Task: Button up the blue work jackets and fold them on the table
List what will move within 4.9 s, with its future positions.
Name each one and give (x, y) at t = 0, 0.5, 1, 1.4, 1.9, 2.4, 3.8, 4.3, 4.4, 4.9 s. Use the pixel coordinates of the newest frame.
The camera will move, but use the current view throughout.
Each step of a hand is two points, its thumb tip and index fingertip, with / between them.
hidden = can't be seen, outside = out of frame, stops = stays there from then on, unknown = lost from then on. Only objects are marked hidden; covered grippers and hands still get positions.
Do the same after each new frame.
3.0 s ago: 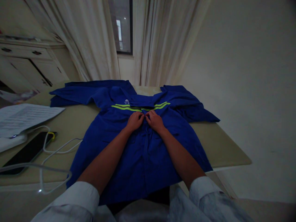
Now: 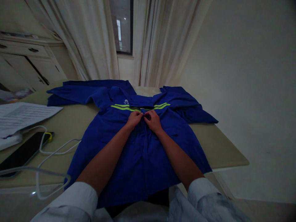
blue work jacket with yellow stripes: (143, 142) (140, 140) (140, 137) (141, 141) (138, 138) (136, 136) hidden (140, 134) stops
left hand: (142, 113)/(143, 116) (141, 115)/(138, 110) (141, 122)/(141, 114) (152, 165)/(152, 148) unknown
right hand: (144, 117)/(144, 116) (142, 119)/(143, 114) (142, 117)/(143, 110) (133, 120)/(138, 111) stops

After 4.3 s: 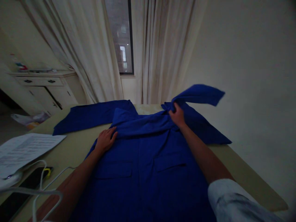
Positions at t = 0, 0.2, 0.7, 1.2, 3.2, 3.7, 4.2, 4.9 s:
blue work jacket with yellow stripes: (142, 160) (142, 159) (142, 157) (136, 148) (135, 145) (134, 149) (142, 176) (186, 117)
left hand: (116, 132)/(116, 128) (107, 122)/(114, 122) (119, 118)/(114, 118) (112, 106)/(102, 104) (101, 141)/(87, 134) (105, 145)/(107, 144) (107, 170)/(109, 163) (183, 146)/(175, 133)
right hand: (172, 112)/(173, 105) (155, 129)/(150, 119) (160, 125)/(161, 122) (162, 106)/(168, 103) (181, 128)/(184, 126) (171, 134)/(184, 128) (168, 144)/(182, 128) (183, 101)/(191, 99)

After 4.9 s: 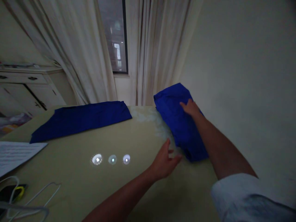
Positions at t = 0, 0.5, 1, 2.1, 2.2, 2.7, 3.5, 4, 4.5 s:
blue work jacket with yellow stripes: (181, 120) (188, 126) stops
blue work jacket with yellow stripes: (82, 119) (82, 119) (74, 119) (129, 200) (127, 203) outside (128, 189) (125, 199) (125, 187)
left hand: (178, 153)/(170, 138) (127, 154)/(130, 151) (126, 151)/(130, 149) (89, 172)/(81, 164) (93, 167)/(85, 155) (48, 182)/(70, 184) (118, 135)/(116, 133) (125, 139)/(125, 128) unknown
right hand: (178, 104)/(186, 102) (145, 115)/(149, 110) (127, 120)/(123, 117) (177, 174)/(174, 159) (175, 166)/(174, 150) (223, 206)/(201, 177) (138, 134)/(140, 124) (193, 109)/(192, 106) (184, 118)/(190, 112)

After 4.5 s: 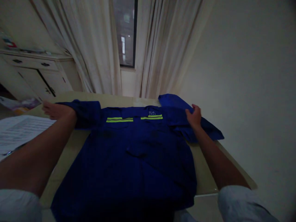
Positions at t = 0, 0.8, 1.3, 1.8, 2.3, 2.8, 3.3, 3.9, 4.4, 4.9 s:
blue work jacket with yellow stripes: (135, 154) (135, 137) (134, 136) (132, 148) (134, 164) (134, 165) (136, 172) (142, 176) (135, 168) (133, 168)
right hand: (186, 110)/(192, 105) (152, 112)/(154, 106) (146, 110)/(146, 104) (222, 137)/(224, 133) (177, 155)/(182, 145) (155, 185)/(146, 175) (173, 163)/(187, 152) (185, 170)/(190, 158) (145, 201)/(140, 197) (148, 203)/(144, 203)

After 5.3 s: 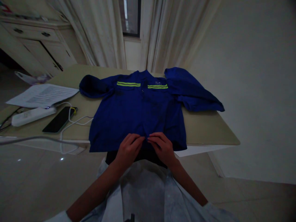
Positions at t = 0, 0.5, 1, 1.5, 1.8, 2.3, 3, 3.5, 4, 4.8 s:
left hand: (141, 141)/(145, 139) (142, 142)/(145, 140) (141, 146)/(145, 146) (138, 150)/(145, 148) (138, 146)/(143, 144) (147, 147)/(149, 145) (144, 150)/(145, 141) (146, 146)/(148, 144) (145, 149)/(148, 146) (145, 152)/(148, 152)
right hand: (150, 141)/(147, 140) (150, 142)/(145, 137) (149, 145)/(143, 140) (147, 148)/(142, 141) (149, 151)/(146, 136) (154, 147)/(149, 141) (153, 145)/(151, 143) (153, 145)/(151, 143) (152, 145)/(149, 143) (150, 146)/(149, 147)

